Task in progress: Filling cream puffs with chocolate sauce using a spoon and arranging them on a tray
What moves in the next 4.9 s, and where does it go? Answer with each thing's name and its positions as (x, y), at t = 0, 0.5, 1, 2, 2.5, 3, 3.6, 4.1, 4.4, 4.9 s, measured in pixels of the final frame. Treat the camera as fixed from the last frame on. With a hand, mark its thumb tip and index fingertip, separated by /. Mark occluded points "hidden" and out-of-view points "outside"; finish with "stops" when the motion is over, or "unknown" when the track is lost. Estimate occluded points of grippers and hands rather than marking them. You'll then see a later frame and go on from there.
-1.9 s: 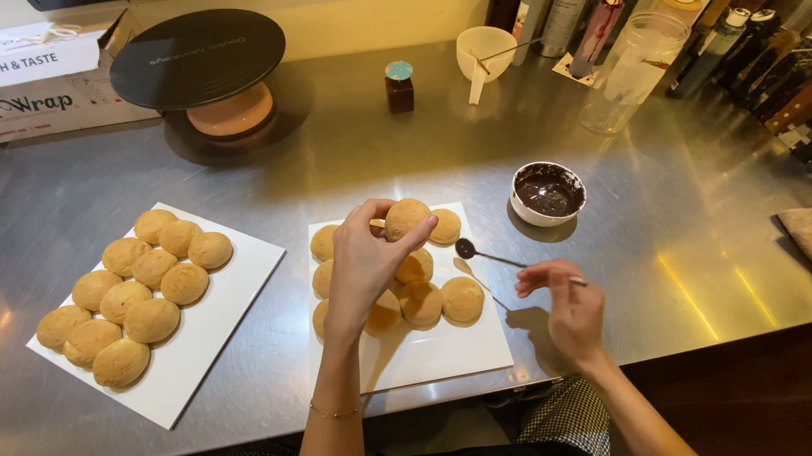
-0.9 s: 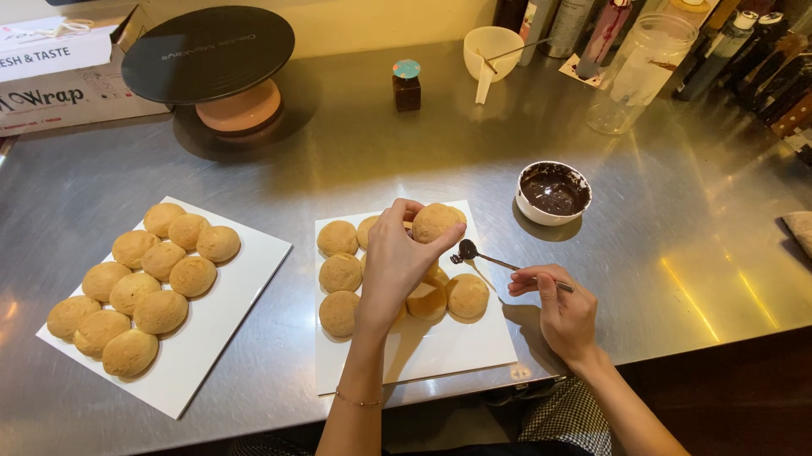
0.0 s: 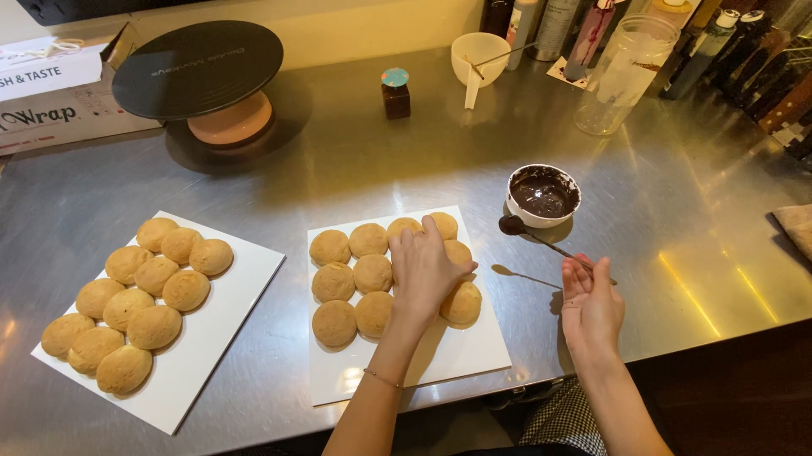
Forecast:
long metal spoon: (553, 248) (624, 209) (570, 215) (484, 227) (475, 235) (498, 223) (542, 212) (607, 198) (575, 213) (592, 201)
golden cream puff: (443, 227) (443, 227) (448, 226) (379, 162) (396, 171) (409, 177) (443, 218) (439, 227) stops
golden cream puff: (403, 231) (403, 231) (403, 231) (403, 231) (403, 231) (403, 231) (407, 230) (409, 230) (411, 230) (402, 200)
left hand: (473, 266)/(439, 239) (467, 252)/(432, 233) (466, 240)/(431, 216) (401, 152)/(387, 154) (420, 164)/(400, 163) (435, 174)/(406, 167) (459, 225)/(432, 207) (430, 186)/(421, 197) (425, 235)/(406, 218) (416, 202)/(400, 188)
right hand: (608, 260)/(581, 258) (679, 216)/(639, 214) (588, 210)/(568, 216) (519, 223)/(497, 230) (502, 238)/(482, 244) (541, 220)/(516, 227) (588, 237)/(572, 233) (647, 200)/(620, 204) (590, 212)/(573, 218) (624, 217)/(613, 211)

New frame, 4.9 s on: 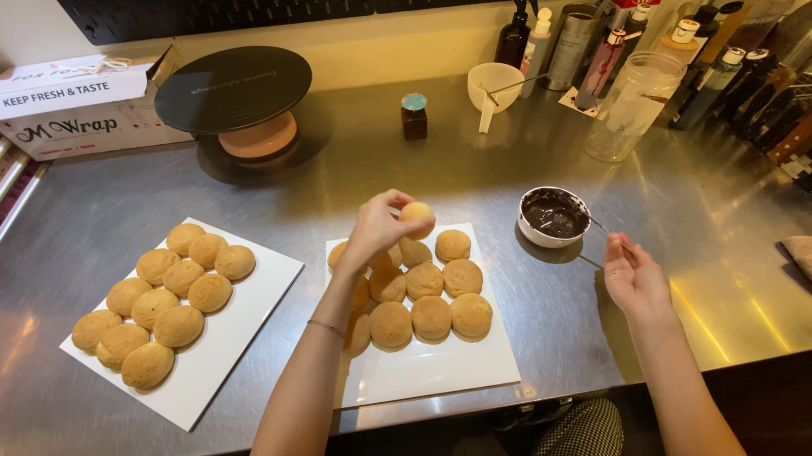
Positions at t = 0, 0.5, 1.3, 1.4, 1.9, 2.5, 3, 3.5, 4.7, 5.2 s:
long metal spoon: (600, 227) (485, 236) (450, 251) (450, 250) (475, 230) (521, 217) (600, 219) (590, 233) (408, 254) (408, 252)
golden cream puff: (416, 219) (333, 200) (343, 195) (350, 196) (369, 184) (420, 244) stops
golden cream puff: (384, 256) (384, 256) (384, 256) (384, 256) (384, 256) (384, 256) (384, 256) (387, 253) (316, 194) (324, 194)
left hand: (430, 221)/(414, 207) (316, 169)/(339, 194) (350, 181)/(351, 188) (354, 178)/(358, 187) (385, 177)/(370, 168) (429, 260)/(424, 231) (407, 214)/(405, 218) (408, 267)/(378, 244) (312, 180)/(321, 189) (320, 177)/(332, 189)
right hand: (632, 243)/(621, 238) (528, 229)/(504, 239) (468, 249)/(452, 259) (467, 249)/(453, 258) (517, 221)/(492, 232) (581, 235)/(559, 235) (638, 220)/(604, 224) (620, 231)/(593, 235) (422, 255)/(412, 261) (424, 254)/(414, 262)

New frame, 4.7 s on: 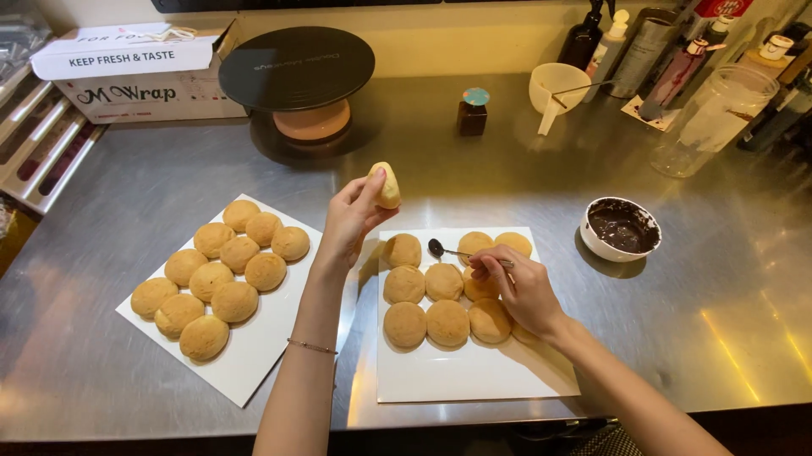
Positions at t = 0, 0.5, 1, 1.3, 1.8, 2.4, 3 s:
long metal spoon: (469, 255) (470, 253) (495, 239) (501, 227) (578, 220) (666, 262) hidden
golden cream puff: (384, 185) (393, 186) (405, 183) (411, 189) (446, 243) (438, 250) (438, 250)
left hand: (382, 170)/(383, 179) (392, 168)/(395, 180) (416, 172)/(402, 170) (426, 187)/(405, 172) (457, 253)/(445, 226) (439, 230)/(425, 206) (329, 332)/(320, 287)
right hand: (486, 257)/(473, 262) (488, 257)/(476, 264) (527, 235)/(505, 242) (550, 230)/(528, 232) (627, 243)/(609, 240) (677, 265)/(691, 259) (607, 360)/(610, 329)

